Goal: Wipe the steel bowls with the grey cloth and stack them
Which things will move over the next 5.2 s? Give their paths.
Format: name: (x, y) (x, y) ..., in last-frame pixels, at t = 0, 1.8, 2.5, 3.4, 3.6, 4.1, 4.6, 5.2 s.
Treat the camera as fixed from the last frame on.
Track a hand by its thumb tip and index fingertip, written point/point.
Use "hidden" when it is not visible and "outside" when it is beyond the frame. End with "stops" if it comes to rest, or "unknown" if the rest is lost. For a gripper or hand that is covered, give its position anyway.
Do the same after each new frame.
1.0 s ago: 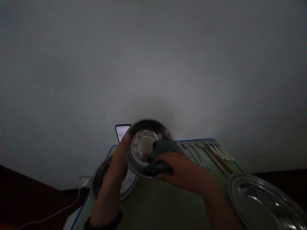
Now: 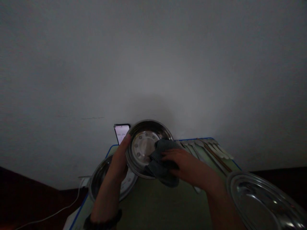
deep steel bowl: (150, 149) (159, 161) (153, 142) (164, 162) (162, 159) (162, 159) (161, 161) (159, 161)
grey cloth: (163, 162) (179, 131) (175, 144) (172, 141) (169, 146) (170, 171) (176, 170) (172, 174)
left hand: (130, 135)/(137, 134) (142, 142)/(144, 138) (137, 147)/(133, 131) (153, 155)/(158, 148) (152, 156)/(154, 153) (152, 153)/(152, 154) unknown
right hand: (170, 169)/(159, 163) (169, 149)/(171, 149) (171, 132)/(171, 132) (173, 144)/(173, 143) (173, 147)/(171, 145) (175, 161)/(171, 157) (172, 164)/(173, 159) (169, 168)/(169, 163)

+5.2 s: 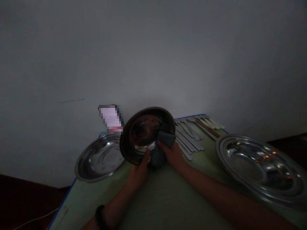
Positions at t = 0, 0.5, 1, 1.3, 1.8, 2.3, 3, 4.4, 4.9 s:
deep steel bowl: (148, 136) (142, 134) (156, 137) (149, 137) (150, 138) (151, 138) (149, 137) (154, 138) (152, 135)
grey cloth: (162, 147) (158, 148) (168, 140) (166, 141) (165, 144) (167, 142) (165, 142) (169, 141) (168, 139)
left hand: (149, 148)/(150, 146) (147, 149)/(148, 146) (151, 155)/(149, 150) (158, 158)/(157, 166) (159, 156)/(161, 166) (157, 155)/(156, 152) (154, 151)/(159, 159) unknown
right hand: (158, 141)/(159, 138) (158, 144)/(160, 136) (170, 133)/(168, 132) (159, 142)/(166, 134) (161, 139)/(162, 142) (164, 136)/(163, 138) (160, 138)/(161, 140) (165, 135)/(164, 137) (164, 136)/(164, 137)

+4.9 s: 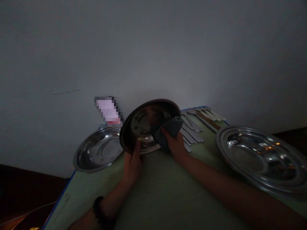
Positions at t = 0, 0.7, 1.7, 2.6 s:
left hand: (142, 140)/(143, 143) (153, 144)/(152, 156) (147, 140)/(147, 152) (145, 141)/(145, 151)

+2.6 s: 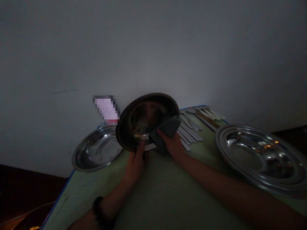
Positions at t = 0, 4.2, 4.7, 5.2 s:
deep steel bowl: (148, 123) (150, 135) (152, 137) (153, 140)
grey cloth: (165, 132) (143, 149) (156, 134) (151, 149)
left hand: (144, 141)/(144, 150) (128, 137)/(140, 132) unknown
right hand: (158, 130)/(159, 130) (135, 136)/(130, 135) (141, 143)/(144, 127) (149, 166)/(143, 155)

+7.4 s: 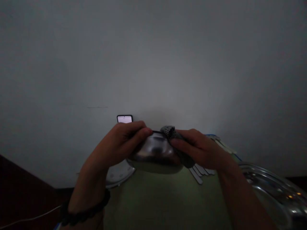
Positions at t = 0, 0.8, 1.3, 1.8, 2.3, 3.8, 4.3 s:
deep steel bowl: (156, 152) (152, 139) (164, 155) (165, 151) (166, 137) (161, 164) (161, 157)
grey cloth: (176, 142) (179, 136) (182, 146) (187, 141) (202, 134) (184, 154) (189, 149)
left hand: (151, 132)/(142, 146) (137, 119)/(136, 131) (162, 132)/(154, 145) (154, 125)/(149, 141) (141, 117)/(141, 133) (155, 135)/(150, 147) (150, 131)/(149, 144)
right hand: (170, 144)/(175, 153) (187, 130)/(171, 119) (175, 133)/(178, 143) (180, 127)/(182, 137) (195, 118)/(189, 127) (172, 136)/(177, 145) (178, 131)/(178, 141)

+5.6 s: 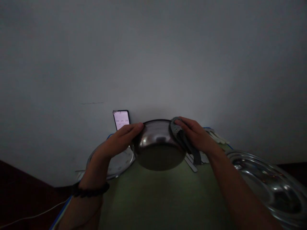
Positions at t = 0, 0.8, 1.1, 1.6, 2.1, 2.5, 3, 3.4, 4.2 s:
deep steel bowl: (159, 145) (155, 152) (160, 135) (158, 138) (160, 144) (164, 142) (164, 141) (165, 151) (162, 158)
grey cloth: (183, 137) (180, 142) (190, 132) (187, 133) (186, 136) (190, 135) (191, 133) (184, 142) (182, 146)
left hand: (147, 125)/(145, 139) (153, 131)/(145, 146) (140, 122)/(140, 134) (141, 122)/(142, 133) (148, 126)/(148, 138) (147, 125)/(148, 136) (148, 126)/(149, 137) (157, 132)/(156, 143) (162, 133)/(157, 146)
right hand: (172, 122)/(175, 132) (169, 128)/(173, 136) (180, 118)/(178, 124) (176, 120)/(176, 128) (175, 122)/(177, 131) (178, 119)/(180, 128) (181, 118)/(181, 127) (172, 127)/(176, 136) (169, 129)/(174, 138)

